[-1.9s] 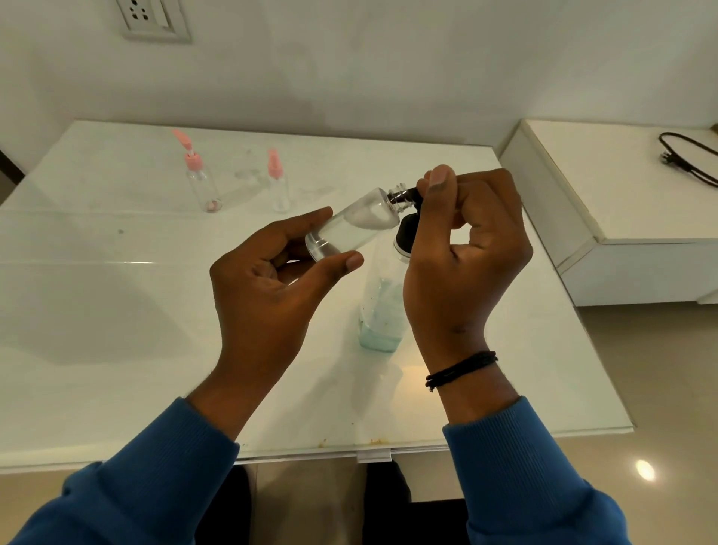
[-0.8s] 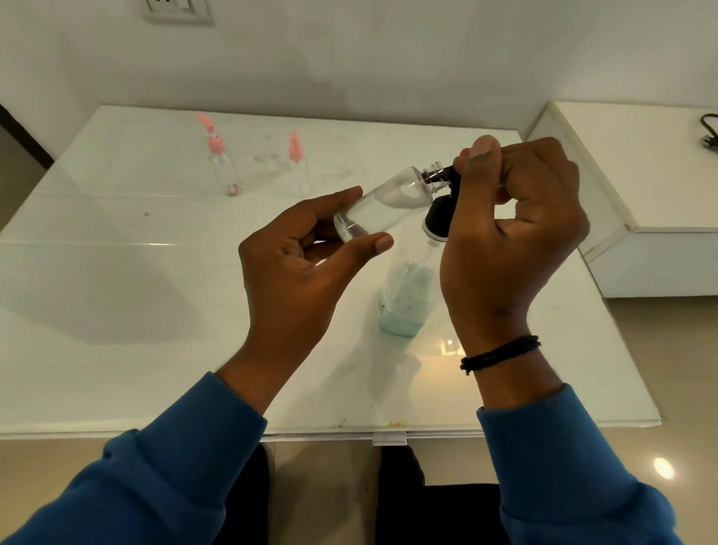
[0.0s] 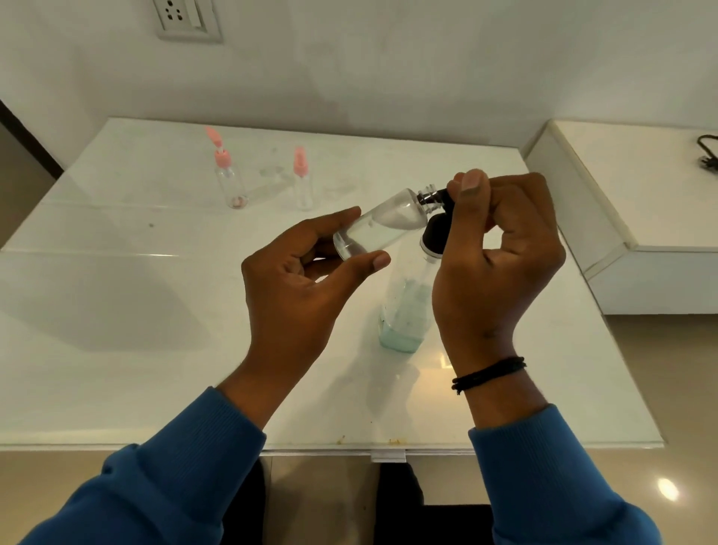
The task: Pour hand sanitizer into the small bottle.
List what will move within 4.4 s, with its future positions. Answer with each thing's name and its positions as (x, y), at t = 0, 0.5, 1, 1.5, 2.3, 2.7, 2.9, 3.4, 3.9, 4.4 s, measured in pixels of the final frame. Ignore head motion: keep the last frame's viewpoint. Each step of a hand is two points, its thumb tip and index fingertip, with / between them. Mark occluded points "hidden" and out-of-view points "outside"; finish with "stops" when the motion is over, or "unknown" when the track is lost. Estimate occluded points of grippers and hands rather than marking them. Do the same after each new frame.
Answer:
right hand: (482, 180)/(454, 202) (498, 170)/(464, 195) (486, 176)/(459, 203) (494, 171)/(463, 197) (487, 178)/(459, 205) (486, 177)/(462, 211) (492, 176)/(466, 207) (484, 176)/(460, 209) stops

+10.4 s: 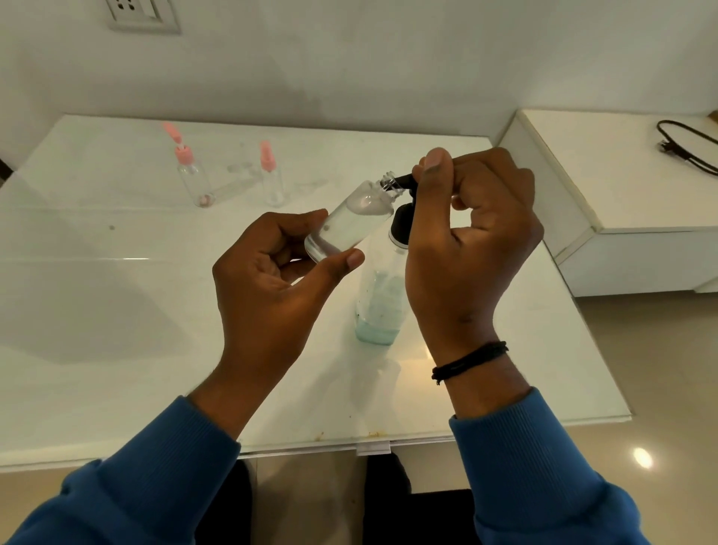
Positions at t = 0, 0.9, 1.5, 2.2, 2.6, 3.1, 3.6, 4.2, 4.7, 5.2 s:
right hand: (448, 158)/(422, 196) (451, 158)/(424, 194) (451, 160)/(426, 194) (446, 163)/(422, 195) (444, 163)/(421, 195) (449, 155)/(421, 190) (445, 162)/(421, 191) (447, 159)/(421, 190) (446, 161)/(422, 191) (440, 170)/(418, 200)

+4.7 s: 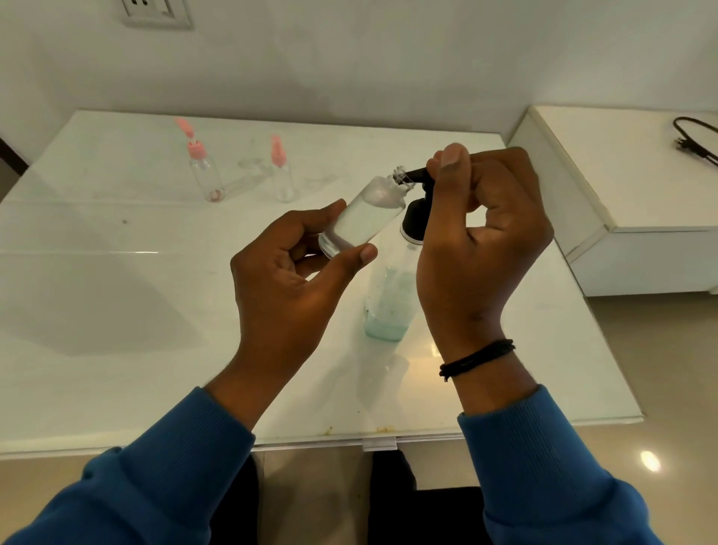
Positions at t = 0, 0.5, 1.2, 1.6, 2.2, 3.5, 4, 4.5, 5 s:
small clear bottle: (363, 216) (364, 220) (366, 218) (366, 218) (364, 219) (343, 200) (335, 188) (257, 178) (209, 175)
left hand: (364, 244)/(332, 206) (365, 247)/(333, 209) (367, 246)/(334, 209) (367, 243)/(334, 209) (367, 245)/(336, 213) (343, 233)/(316, 207) (335, 228)/(308, 205) (273, 197)/(236, 164) (233, 188)/(190, 158)
right hand: (462, 157)/(437, 187) (456, 167)/(432, 197) (462, 158)/(437, 189) (464, 154)/(439, 182) (469, 155)/(439, 182) (424, 116)/(424, 131) (306, 169)/(352, 177) (244, 167)/(312, 167) (298, 187)/(275, 163)

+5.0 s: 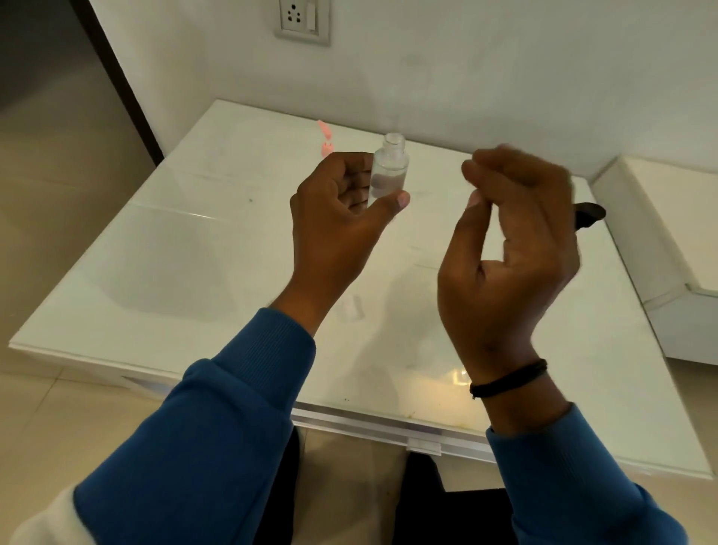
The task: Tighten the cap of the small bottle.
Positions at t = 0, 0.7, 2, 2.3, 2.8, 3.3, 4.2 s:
small clear bottle: (387, 176) (371, 187) hidden hidden hidden hidden hidden
left hand: (405, 190)/(374, 161) (386, 202)/(358, 175) unknown
right hand: (492, 199)/(477, 178) (336, 306)/(349, 294) unknown

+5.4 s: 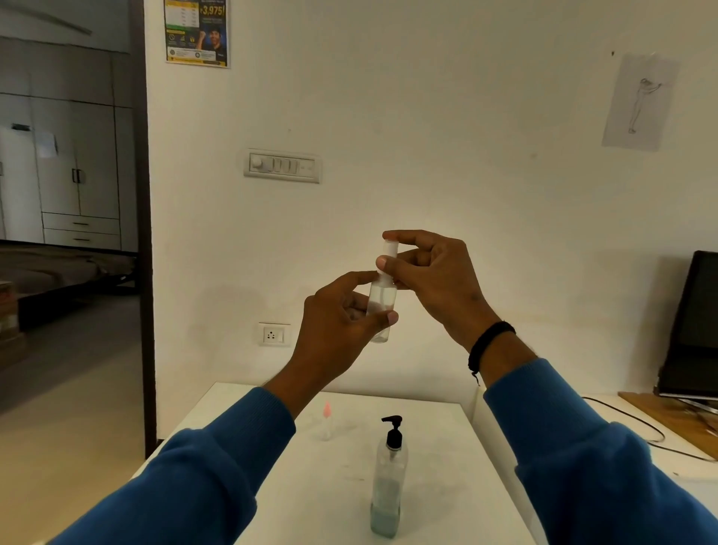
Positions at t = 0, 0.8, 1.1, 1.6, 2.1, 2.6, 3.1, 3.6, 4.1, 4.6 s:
small clear bottle: (381, 306) (386, 291) (384, 289) (378, 290) (377, 291) (380, 292) (377, 292) (375, 295) (372, 298) (371, 300)
left hand: (397, 311)/(380, 276) (400, 295)/(381, 261) (399, 290)/(377, 259) (394, 292)/(371, 260) (393, 296)/(373, 264) (397, 298)/(374, 263) (394, 296)/(370, 263) (393, 299)/(368, 266) (391, 304)/(364, 271) (390, 307)/(365, 274)
right hand: (380, 259)/(387, 236) (381, 243)/(394, 216) (373, 243)/(393, 226) (375, 245)/(386, 229) (383, 252)/(385, 235) (382, 257)/(386, 237) (386, 259)/(384, 234) (378, 261)/(378, 239) (372, 262)/(377, 245) (371, 262)/(377, 248)

